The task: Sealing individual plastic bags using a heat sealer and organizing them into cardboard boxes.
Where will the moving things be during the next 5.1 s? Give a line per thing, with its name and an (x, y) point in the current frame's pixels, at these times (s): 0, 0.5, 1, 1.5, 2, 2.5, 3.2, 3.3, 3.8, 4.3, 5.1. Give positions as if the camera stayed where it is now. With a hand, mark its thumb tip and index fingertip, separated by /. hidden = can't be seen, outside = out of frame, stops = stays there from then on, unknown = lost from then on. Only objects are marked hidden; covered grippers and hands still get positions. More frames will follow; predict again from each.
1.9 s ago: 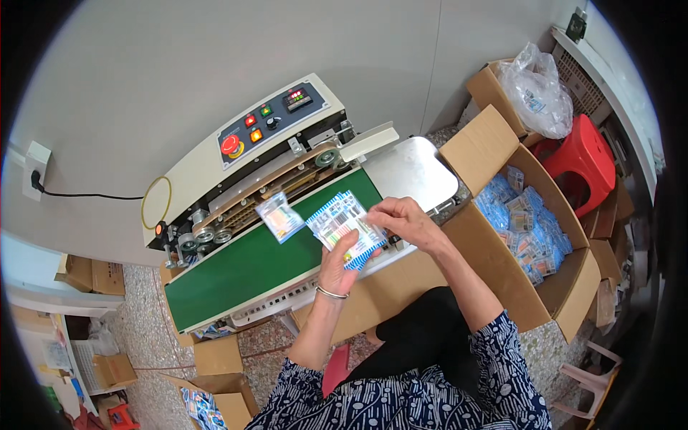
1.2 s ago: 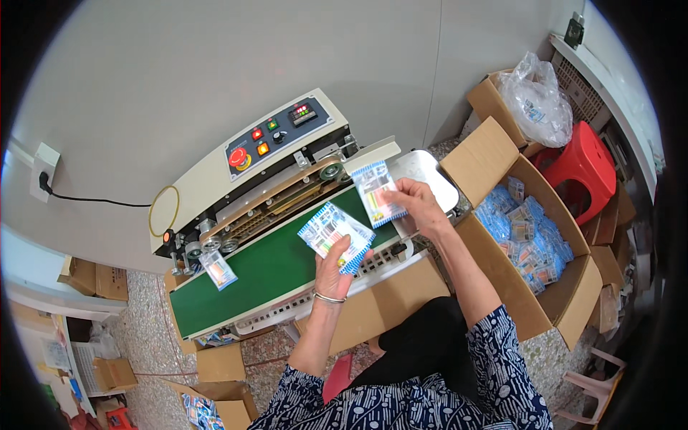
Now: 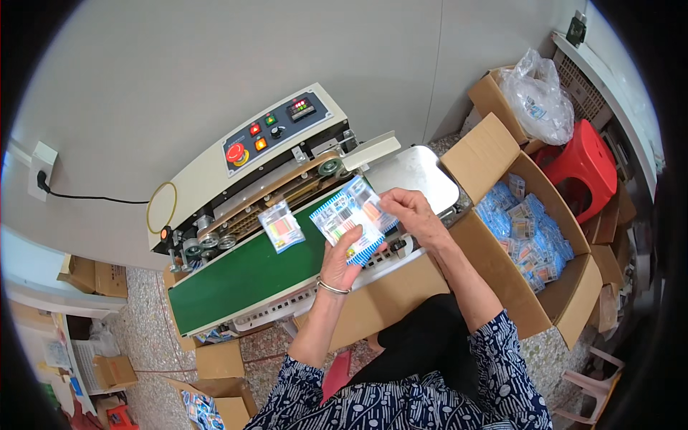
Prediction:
stack of blue-edged plastic packets: (347, 227) (337, 233) (353, 238) (354, 227) (345, 227) (346, 241) (357, 228) (358, 227) (351, 221) (348, 221) (335, 243)
blue-edged plastic packet: (371, 204) (373, 177) (335, 193) (278, 229) (278, 229) (278, 229) hidden hidden hidden hidden hidden
blue-edged plastic packet: hidden hidden hidden hidden (369, 197) (356, 176) (280, 226) (280, 226) (280, 226) (280, 226) hidden
blue-edged plastic packet: hidden hidden hidden hidden hidden hidden hidden hidden hidden (379, 197) (361, 177)
blue-edged plastic packet: hidden hidden hidden hidden hidden hidden hidden hidden (365, 216) (359, 215) (343, 236)
left hand: (359, 228)/(359, 212) (351, 233)/(346, 211) (365, 238)/(363, 217) (365, 232)/(365, 212) (355, 228)/(354, 210) (358, 242)/(358, 222) (364, 226)/(367, 211) (366, 227)/(367, 210) (356, 224)/(353, 207) (351, 223)/(347, 208) (337, 246)/(334, 230)
right hand: (383, 204)/(380, 211) (381, 184)/(380, 191) (349, 193)/(358, 194) (377, 217)/(378, 222) (378, 205)/(373, 207) (361, 181)/(360, 186) (374, 220)/(383, 221) (374, 215)/(377, 218) (383, 200)/(381, 211) (386, 190)/(380, 199) (368, 182)/(365, 183)

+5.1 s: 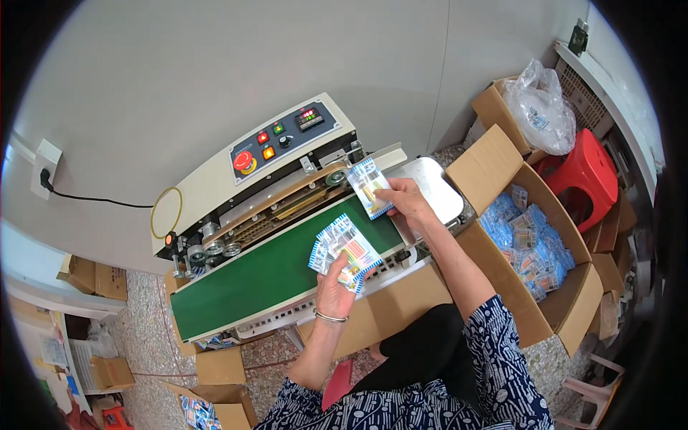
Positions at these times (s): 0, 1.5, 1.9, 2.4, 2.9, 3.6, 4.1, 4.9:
blue-edged plastic packet: (370, 187) (224, 271) (224, 271) (224, 271) hidden hidden hidden hidden
blue-edged plastic packet: (350, 245) (361, 194) (310, 222) (310, 222) (310, 222) (310, 222) hidden hidden
blue-edged plastic packet: hidden (362, 260) (363, 237) (378, 220) (380, 222) (381, 215) (371, 184) (320, 217)
left hand: (344, 255)/(342, 239) (352, 249)/(363, 238) (351, 225)/(362, 212) (370, 225)/(375, 216) (377, 220)/(380, 215) (380, 219)/(381, 210) (391, 318)/(392, 303) (395, 341)/(393, 324)
right hand: (376, 192)/(373, 193) (364, 190)/(365, 197) (376, 228)/(380, 232) (386, 225)/(381, 222) (386, 232)/(381, 227) (388, 223)/(384, 226) (375, 190)/(377, 194) (353, 202)/(366, 198)

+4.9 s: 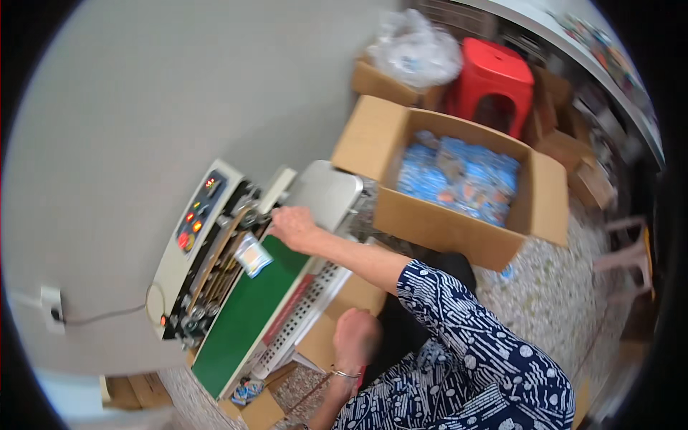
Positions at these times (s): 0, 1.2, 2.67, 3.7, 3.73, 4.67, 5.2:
blue-edged plastic packet: hidden hidden (466, 163) (282, 221) (278, 223) (254, 214) (241, 234)
left hand: (364, 323)/(357, 310) (372, 321)/(370, 315) (431, 189)/(424, 172) (319, 220)/(317, 218) (317, 220)/(315, 217) (377, 294)/(375, 282) (396, 302)/(393, 291)
right hand: (270, 231)/(280, 222) (501, 224)/(497, 220) (456, 178)/(458, 173) (327, 219)/(323, 219) (324, 220)/(321, 221) (292, 207)/(295, 211) (277, 229)/(280, 231)

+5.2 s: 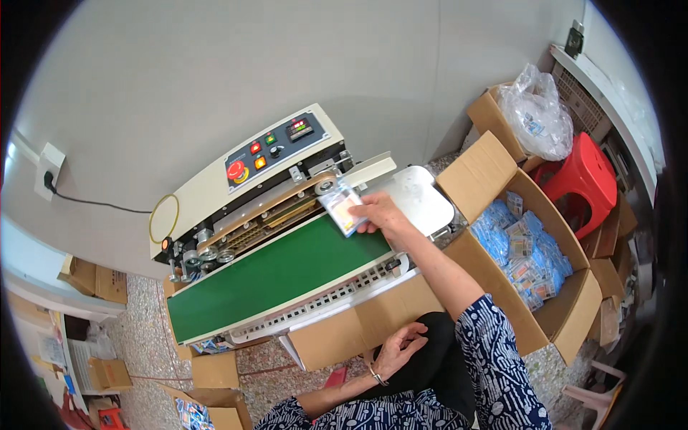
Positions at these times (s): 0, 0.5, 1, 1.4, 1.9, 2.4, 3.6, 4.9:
blue-edged plastic packet: (343, 206) (443, 261) (443, 261) (443, 261) hidden hidden hidden hidden
blue-edged plastic packet: (514, 203) (514, 203) (514, 203) (515, 210) (516, 224) (464, 227) (397, 197) (311, 226)
left hand: (424, 340)/(425, 328) (423, 333)/(426, 321) (455, 337)/(461, 328) (456, 336)/(462, 328) (490, 240)/(488, 224) (455, 238)/(454, 232) (443, 336)/(445, 323) (427, 337)/(428, 330)
right hand: (350, 210)/(351, 213) (366, 260)/(377, 255) (539, 218)/(542, 215) (514, 202)/(516, 200) (521, 218)/(516, 219) (458, 245)/(450, 240) (398, 206)/(395, 208) (314, 238)/(319, 235)

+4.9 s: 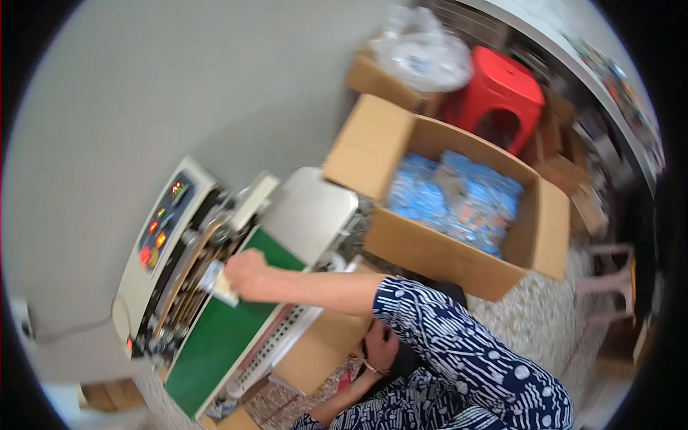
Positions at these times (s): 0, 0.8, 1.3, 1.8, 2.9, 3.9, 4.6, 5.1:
blue-edged plastic packet: (219, 283) (220, 341) hidden hidden hidden hidden hidden hidden
blue-edged plastic packet: hidden hidden hidden hidden hidden (510, 301) (259, 273) (245, 247)
bunch of blue-edged plastic packets: hidden (452, 172) (452, 172) (451, 172) (443, 165) (408, 275) (405, 370) (406, 370)
left hand: (393, 325)/(390, 318) (445, 197)/(446, 184) (454, 185)/(455, 182) (450, 180)/(459, 161) (433, 165)/(438, 147) (407, 289)/(404, 253) (402, 381)/(402, 359) (402, 382)/(404, 352)
right hand: (238, 285)/(242, 280) (472, 191)/(475, 190) (475, 202)/(478, 199) (472, 196)/(476, 190) (471, 197)/(475, 190) (461, 255)/(450, 247) (280, 235)/(277, 230) (266, 224)/(266, 221)

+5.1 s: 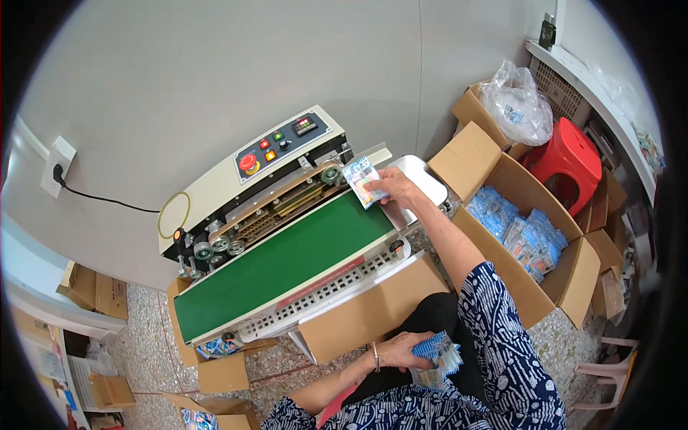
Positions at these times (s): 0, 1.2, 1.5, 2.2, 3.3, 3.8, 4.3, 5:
blue-edged plastic packet: (364, 181) (288, 243) (288, 243) (288, 243) hidden hidden hidden hidden
blue-edged plastic packet: hidden hidden hidden hidden (504, 302) (466, 374) (437, 331) (391, 188)
blue-edged plastic packet: hidden hidden hidden hidden hidden (438, 362) (440, 300) (387, 280)
left hand: (431, 366)/(439, 341) (444, 359)/(449, 326) (439, 360)/(439, 324) (427, 347)/(417, 318) (427, 370)/(430, 350) (437, 352)/(435, 350) (432, 298)/(439, 288) (388, 271)/(390, 263)
right hand: (365, 185)/(364, 184) (475, 279)/(473, 283) (460, 361)/(469, 326) (455, 376)/(463, 371) (510, 308)/(501, 306) (476, 380)/(467, 370) (453, 338)/(446, 335) (398, 191)/(394, 196)

